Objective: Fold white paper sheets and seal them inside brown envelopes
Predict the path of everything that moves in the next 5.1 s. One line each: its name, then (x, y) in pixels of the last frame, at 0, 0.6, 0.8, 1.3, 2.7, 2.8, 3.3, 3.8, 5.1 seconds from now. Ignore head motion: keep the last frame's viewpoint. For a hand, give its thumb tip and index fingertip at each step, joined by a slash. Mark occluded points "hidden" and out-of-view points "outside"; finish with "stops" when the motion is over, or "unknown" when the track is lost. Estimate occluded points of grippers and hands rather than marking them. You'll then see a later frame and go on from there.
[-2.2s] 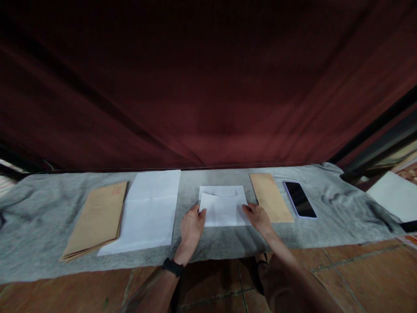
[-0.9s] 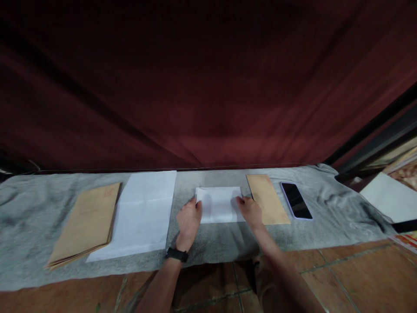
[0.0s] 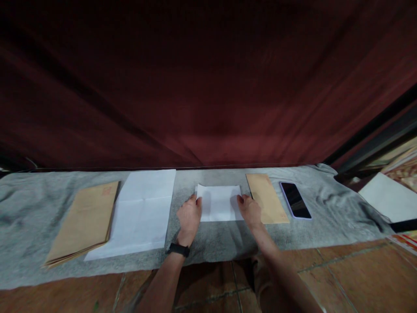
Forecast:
left hand: (199, 200)/(196, 202) (199, 200)/(196, 201) (198, 201)/(196, 203) (197, 202)/(196, 205) (198, 202)/(197, 202) (198, 202)/(197, 202) (199, 201)/(197, 201) (201, 199)/(198, 190) (208, 212)/(205, 197)
right hand: (239, 198)/(242, 203) (239, 198)/(243, 202) (240, 200)/(241, 204) (241, 202)/(241, 205) (231, 203)/(230, 196) (229, 203)/(230, 196) (224, 206)/(228, 195) (223, 206)/(229, 194) (225, 203)/(227, 191)

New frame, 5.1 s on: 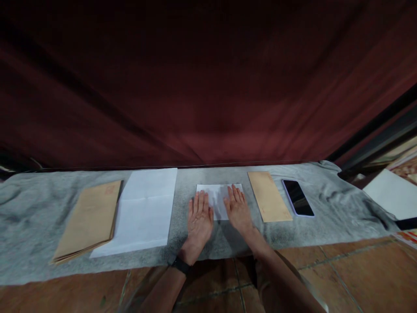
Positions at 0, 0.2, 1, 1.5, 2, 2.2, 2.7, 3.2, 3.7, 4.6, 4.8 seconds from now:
left hand: (210, 210)/(207, 195) (216, 214)/(218, 197) (209, 212)/(205, 199) (221, 201)/(221, 188) (216, 203)/(218, 190) (213, 200)/(212, 189) (210, 200)/(206, 188) (207, 201)/(200, 189) (214, 207)/(213, 193) (214, 206)/(209, 193) (214, 205)/(209, 193)
right hand: (226, 201)/(228, 189) (213, 205)/(212, 194) (226, 206)/(227, 193) (229, 198)/(231, 189) (216, 198)/(217, 189) (219, 199)/(220, 189) (229, 199)/(233, 187) (233, 199)/(238, 187) (225, 199)/(225, 188) (226, 201)/(226, 190) (229, 200)/(229, 189)

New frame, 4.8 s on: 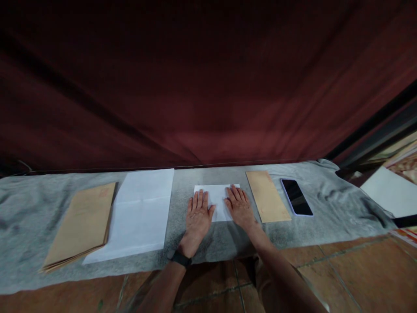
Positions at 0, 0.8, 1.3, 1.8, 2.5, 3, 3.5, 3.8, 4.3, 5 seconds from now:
folded white paper sheet: (218, 203) (218, 203) (219, 205) (209, 216) (213, 209) (213, 212) (214, 218) stops
left hand: (212, 206)/(206, 194) (197, 206)/(194, 197) (200, 206)/(200, 209) (191, 196)/(191, 197) (201, 212)/(200, 196) (199, 214)/(203, 197) (200, 218)/(198, 198) (207, 221)/(205, 205) (230, 255)/(229, 231) (232, 269)/(232, 242)
right hand: (227, 200)/(227, 189) (234, 193)/(236, 184) (233, 193)/(234, 184) (225, 205)/(223, 205) (231, 210)/(228, 212) (231, 200)/(227, 201) (215, 216)/(208, 205) (214, 214)/(209, 202) (221, 203)/(217, 193) (199, 219)/(193, 209)

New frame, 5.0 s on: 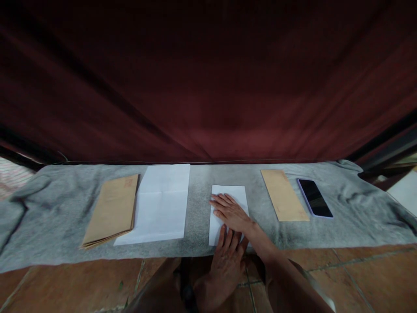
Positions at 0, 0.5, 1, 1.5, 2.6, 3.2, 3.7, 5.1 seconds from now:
left hand: (249, 262)/(248, 236) (248, 261)/(252, 238) (216, 220)/(217, 207) (220, 222)/(220, 206) (219, 217)/(222, 206) (237, 230)/(236, 215) (252, 245)/(247, 220) (232, 242)/(237, 221)
right hand: (215, 212)/(209, 203) (235, 197)/(234, 186) (248, 198)/(245, 197) (248, 197)/(244, 195) (249, 199)/(248, 191) (253, 206)/(246, 198) (249, 200)/(242, 192) (256, 220)/(248, 216)

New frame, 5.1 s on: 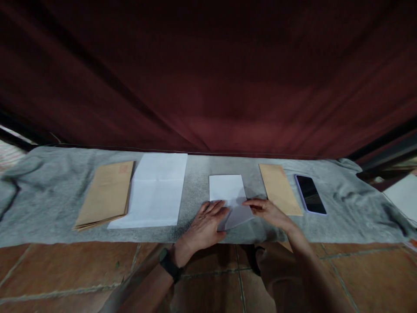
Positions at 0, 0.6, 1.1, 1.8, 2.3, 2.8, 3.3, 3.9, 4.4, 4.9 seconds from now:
folded white paper sheet: (229, 202) (229, 194) (228, 192) stops
left hand: (224, 232)/(231, 213) (219, 210)/(221, 213) (215, 197)/(213, 204) (212, 194)/(213, 199) (211, 190)/(212, 194) stops
right hand: (250, 213)/(242, 208) (247, 208)/(247, 214) (244, 197)/(245, 204) (242, 190)/(242, 194) (244, 191)/(243, 197) (245, 190)/(243, 195) (245, 191)/(245, 194) (244, 190)/(247, 191) (239, 191)/(238, 184) (222, 203)/(220, 191)

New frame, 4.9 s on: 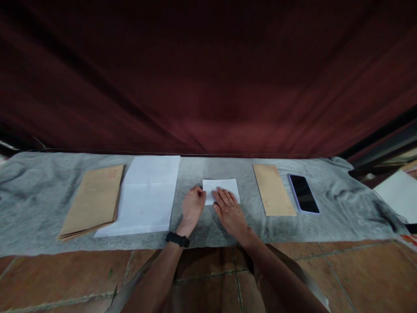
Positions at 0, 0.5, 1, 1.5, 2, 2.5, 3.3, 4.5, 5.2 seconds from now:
left hand: (203, 193)/(204, 195) (203, 192)/(203, 191) (227, 204)/(224, 189) (229, 211)/(219, 192) (217, 208)/(208, 192) (223, 210)/(225, 193) (209, 200)/(206, 186) (202, 189)/(200, 182) (209, 193)/(201, 181)
right hand: (216, 206)/(213, 193) (217, 204)/(215, 191) (220, 207)/(217, 191) (227, 203)/(223, 189) (237, 200)/(236, 188) (218, 203)/(215, 190) (233, 196)/(233, 184) (228, 195)/(228, 183) (229, 193)/(229, 192)

